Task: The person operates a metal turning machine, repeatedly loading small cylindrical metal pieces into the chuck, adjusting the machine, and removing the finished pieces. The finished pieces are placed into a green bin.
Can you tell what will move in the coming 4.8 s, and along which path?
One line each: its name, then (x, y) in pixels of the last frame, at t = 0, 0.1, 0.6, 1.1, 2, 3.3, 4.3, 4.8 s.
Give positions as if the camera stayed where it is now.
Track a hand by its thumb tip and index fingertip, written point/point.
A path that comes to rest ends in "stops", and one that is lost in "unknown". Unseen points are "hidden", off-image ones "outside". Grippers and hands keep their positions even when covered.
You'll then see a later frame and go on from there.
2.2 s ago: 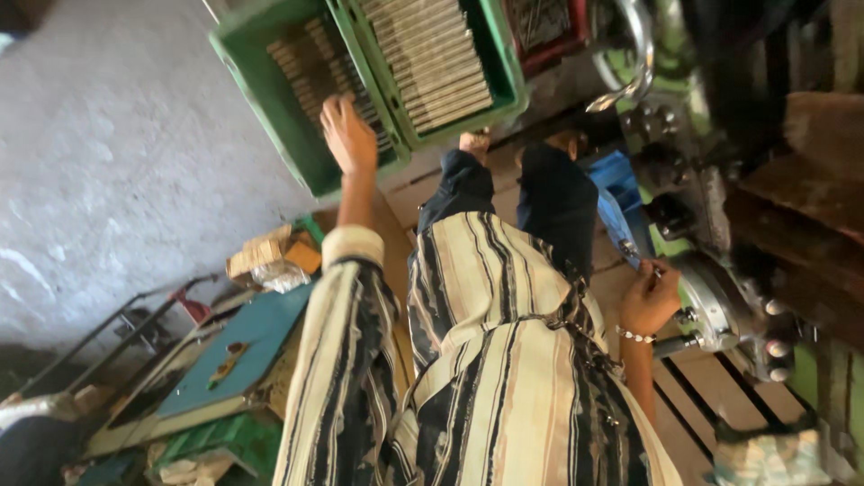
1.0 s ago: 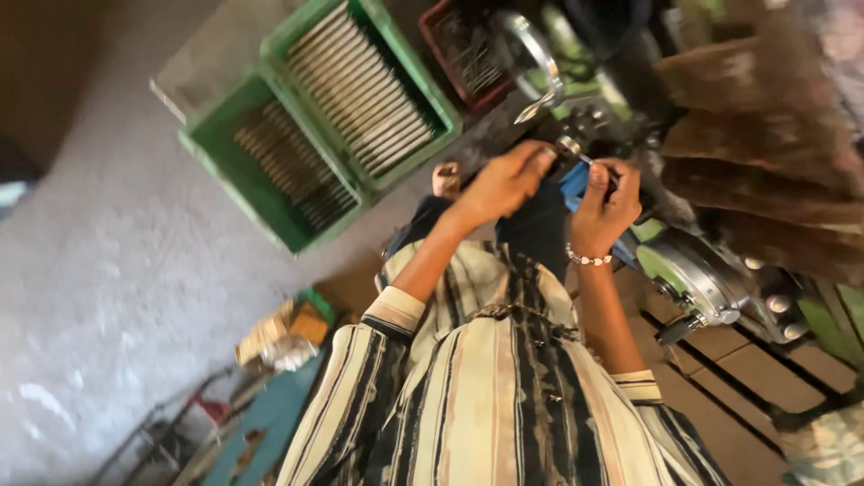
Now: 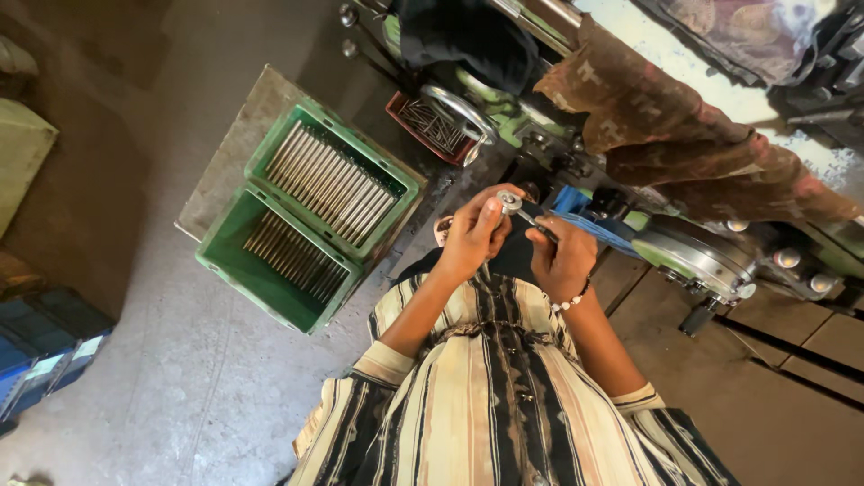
steel shaft: (493, 235) (495, 237) (475, 277) (528, 244) (653, 176) (829, 51) (722, 12) (724, 17)
metal drive dog with pin: (518, 211) (517, 206) (533, 300) (559, 271) (697, 162) outside hidden hidden
left hand: (498, 199)/(520, 193) (504, 205)/(513, 188) (519, 313)/(530, 280) (558, 290)/(567, 254) (654, 169)/(635, 191) (851, 30)/(803, 63) outside outside
right hand: (532, 227)/(543, 221) (547, 225)/(544, 220) (522, 288)/(531, 296) (545, 256)/(553, 272) (659, 184)/(679, 182) outside/(861, 82) outside outside

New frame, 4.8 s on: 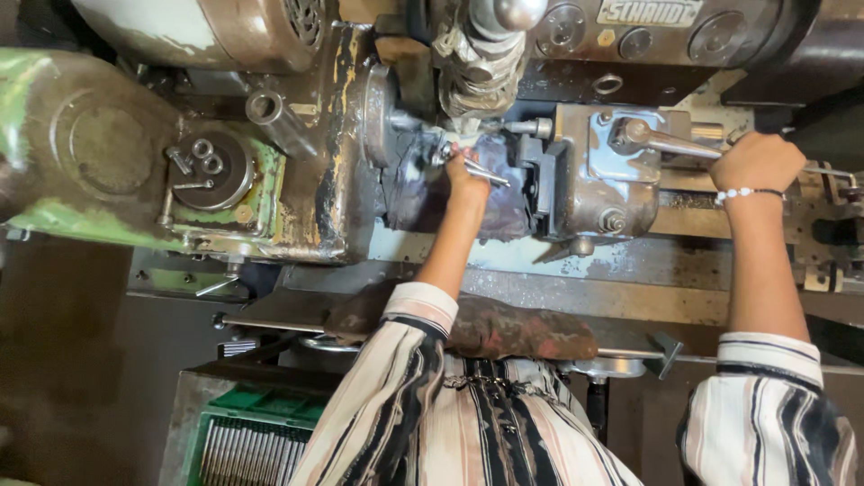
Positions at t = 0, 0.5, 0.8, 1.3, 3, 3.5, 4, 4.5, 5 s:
steel shaft: (483, 174) (468, 143) (473, 148) (466, 140) (454, 154) stops
steel shaft: (456, 146) (472, 152) (473, 158) (467, 148) (438, 186) outside outside outside outside
metal drive dog with pin: hidden (433, 144) (435, 146) (431, 138) (423, 128) (423, 128) (423, 128) hidden hidden
metal drive dog with pin: (440, 154) (425, 168) (428, 172) (418, 162) (395, 167) (234, 470) outside outside outside
tailstock lever with black knob: (686, 147) (677, 148) (679, 150) (681, 146) (722, 185) stops
left hand: (450, 132)/(454, 136) (440, 136)/(439, 135) (441, 140)/(439, 141) (437, 131)/(435, 132) (430, 142)/(426, 144) (299, 393)/(279, 385) (340, 434)/(330, 435) (343, 457)/(325, 458) (360, 464)/(345, 467)
right hand: (723, 159)/(743, 163) (721, 165)/(740, 164) (723, 163)/(739, 163) (725, 160)/(739, 160) (671, 354)/(657, 356) (525, 340)/(522, 328) (366, 408)/(364, 422) (358, 440)/(356, 455) (349, 441)/(349, 448)

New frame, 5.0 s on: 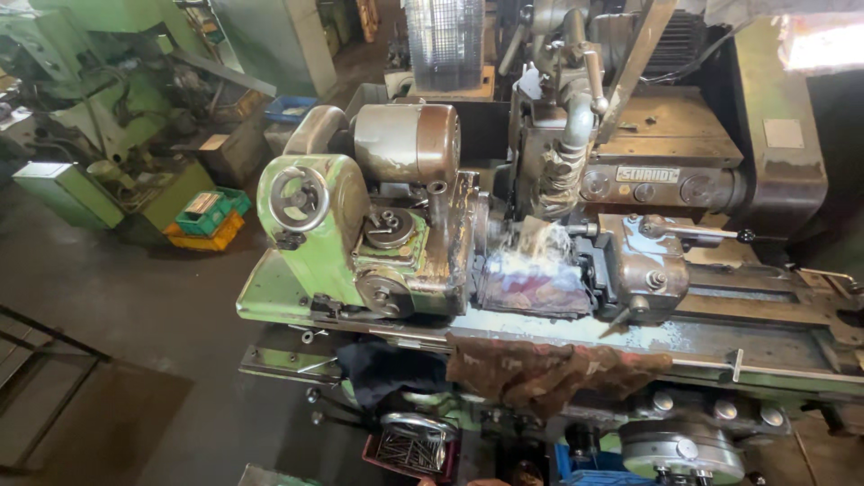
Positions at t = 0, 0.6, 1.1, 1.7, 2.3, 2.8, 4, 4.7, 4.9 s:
steel shaft: (435, 475) (429, 482) (447, 477) (467, 471) (362, 483) outside hidden hidden hidden
metal drive dog with pin: (457, 469) (462, 479) (468, 466) (476, 451) (616, 447) (569, 457) outside outside (496, 446)
left hand: (479, 468)/(465, 472) (477, 466)/(465, 472) (493, 460)/(484, 456) (463, 447)/(481, 466) outside/(357, 476) outside outside outside (437, 469)/(443, 463)

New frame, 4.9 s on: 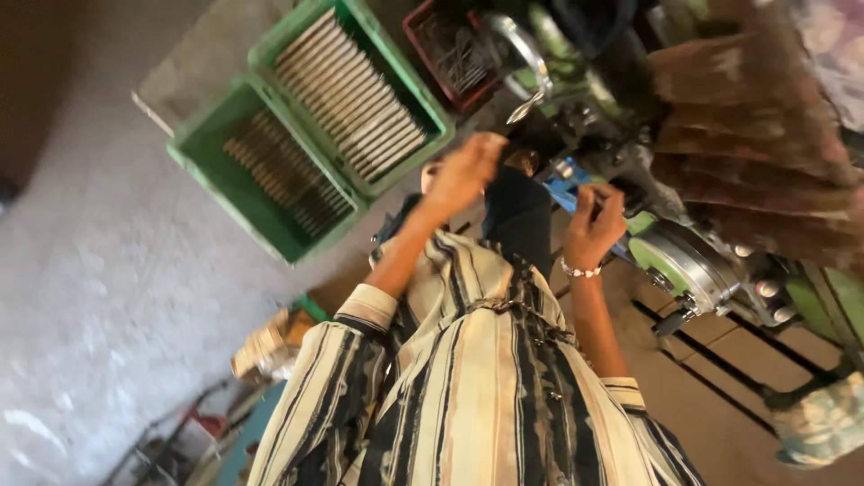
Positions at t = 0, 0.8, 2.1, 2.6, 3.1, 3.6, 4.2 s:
steel shaft: (466, 157) (584, 220) (675, 229) (753, 191) outside outside (823, 35)
metal drive dog with pin: (574, 175) (617, 223) (637, 255) outside outside outside outside
left hand: (490, 147)/(496, 142) (605, 198)/(604, 213) (681, 278)/(714, 252) (817, 138)/(799, 164) outside outside outside
right hand: (586, 187)/(590, 191) (609, 240)/(630, 243) (635, 251)/(628, 267) outside outside outside outside

